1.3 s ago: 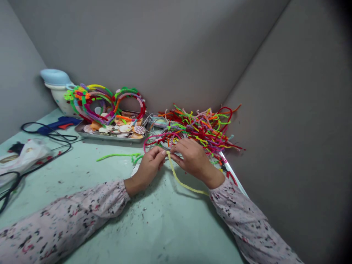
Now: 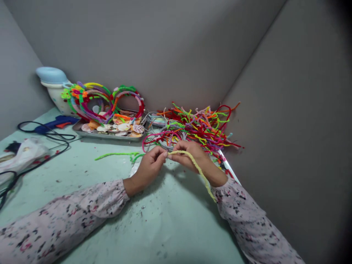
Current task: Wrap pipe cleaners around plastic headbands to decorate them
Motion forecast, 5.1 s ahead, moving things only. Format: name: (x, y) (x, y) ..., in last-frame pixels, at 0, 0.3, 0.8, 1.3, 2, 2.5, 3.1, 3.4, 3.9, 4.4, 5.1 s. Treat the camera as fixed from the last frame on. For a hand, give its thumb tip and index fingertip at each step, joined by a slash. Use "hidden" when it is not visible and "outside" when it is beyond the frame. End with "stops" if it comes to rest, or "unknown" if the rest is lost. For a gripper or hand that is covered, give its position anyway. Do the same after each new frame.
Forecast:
pale yellow pipe cleaner: (194, 161) (193, 160) (193, 131) (187, 135) (185, 135) (188, 132) (181, 132) (182, 140) (187, 142) (185, 149) (177, 153)
right hand: (169, 156)/(175, 157) (171, 155)/(173, 157) (172, 153)/(176, 159) (173, 154)/(176, 160) (173, 155)/(175, 160) (171, 153)/(173, 157) (168, 155)/(167, 154) (171, 161)/(169, 158) (173, 163)/(170, 158) stops

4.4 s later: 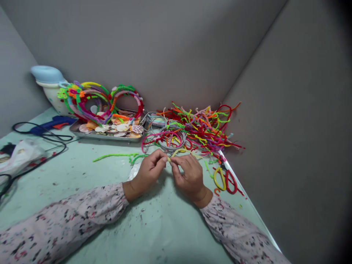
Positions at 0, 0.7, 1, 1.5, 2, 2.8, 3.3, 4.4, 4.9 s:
pale yellow pipe cleaner: (185, 150) (177, 154) (174, 156) (170, 159) (170, 160) (171, 164) (174, 171) (174, 173) (176, 174)
right hand: (173, 164)/(170, 161) (174, 163)/(172, 161) (174, 164)/(172, 161) (174, 164)/(172, 162) (174, 163)/(172, 162) (173, 162)/(171, 160) (179, 159)/(179, 155) (179, 160)/(178, 159) (180, 160)/(178, 159)

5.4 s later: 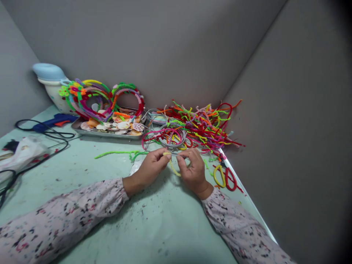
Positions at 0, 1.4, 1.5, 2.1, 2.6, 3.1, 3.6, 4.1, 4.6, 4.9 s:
pale yellow pipe cleaner: (175, 172) (185, 188) (183, 191) (197, 183) (204, 168) (205, 166) (202, 154) (198, 150) stops
left hand: (172, 155)/(169, 162) (167, 147)/(164, 156) (170, 150)/(165, 159) (171, 153)/(168, 161) (171, 154)/(170, 161) (171, 155)/(170, 160) (174, 158)/(173, 159) (174, 159)/(172, 161) (172, 159)/(170, 163) (173, 159)/(169, 163)
right hand: (180, 157)/(179, 159) (169, 168)/(171, 157) (173, 162)/(173, 155) (176, 160)/(173, 159) (176, 160)/(175, 158) stops

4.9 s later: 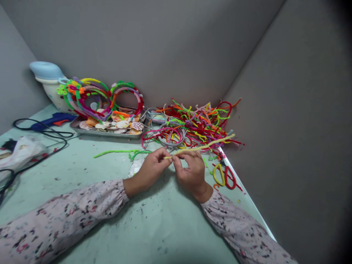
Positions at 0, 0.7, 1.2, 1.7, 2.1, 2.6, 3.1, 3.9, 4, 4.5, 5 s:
pale yellow pipe cleaner: (199, 148) (187, 138) (182, 139) (180, 142) (180, 142) (180, 144) (181, 140) (182, 147) (182, 148) (181, 147) (175, 153)
left hand: (172, 158)/(168, 162) (170, 153)/(166, 159) (167, 156)/(164, 160) (165, 158)/(163, 161) (169, 152)/(164, 160) (166, 156)/(162, 161) (170, 155)/(170, 149) (170, 155)/(172, 153) (169, 155)/(172, 154) (170, 155)/(172, 152) (169, 155)/(172, 156)

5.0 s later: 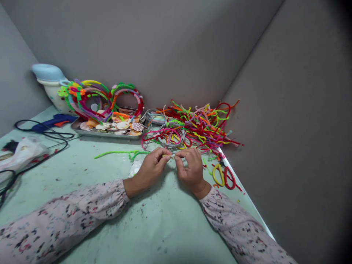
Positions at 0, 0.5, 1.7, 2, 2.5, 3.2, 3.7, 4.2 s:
pale yellow pipe cleaner: (175, 153) (170, 156) (172, 160) (172, 159) (169, 155) (175, 196) (181, 179) (180, 181)
thin grey plastic headband: (173, 155) (173, 154) (173, 155) (173, 154) (172, 146) (174, 147) (173, 152) (171, 151)
left hand: (169, 156)/(172, 156) (170, 156)/(171, 156) (170, 157)/(170, 161) (171, 154)/(170, 160) (165, 145)/(163, 153) (166, 147)/(164, 155) (169, 151)/(166, 159) (168, 151)/(167, 158)
right hand: (177, 157)/(177, 158) (178, 157)/(177, 157) (177, 159)/(177, 158) (178, 156)/(178, 156) (169, 161)/(171, 150) (174, 185)/(160, 178) (176, 156)/(170, 151) (173, 158)/(173, 154)

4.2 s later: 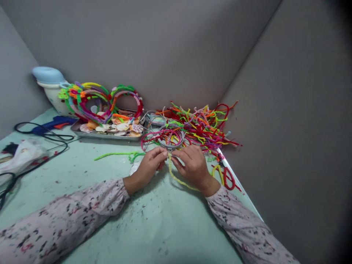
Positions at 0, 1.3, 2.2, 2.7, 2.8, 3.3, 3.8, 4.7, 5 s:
pale yellow pipe cleaner: (180, 182) (195, 137) (190, 143) (186, 144) (186, 145) (185, 146) (182, 148) (180, 145) (176, 149)
left hand: (168, 152)/(167, 159) (170, 155)/(167, 159) (170, 156)/(167, 161) (172, 158)/(169, 163) (172, 158)/(169, 162) (172, 158)/(170, 163) (174, 161)/(172, 163) (169, 155)/(167, 161) (169, 155)/(167, 162)
right hand: (173, 159)/(173, 155) (173, 158)/(173, 157) (175, 157)/(176, 161) (175, 157)/(181, 165) (176, 157)/(181, 165) (176, 157)/(184, 165) (176, 157)/(183, 166) (174, 158)/(173, 158) (174, 159)/(173, 158)

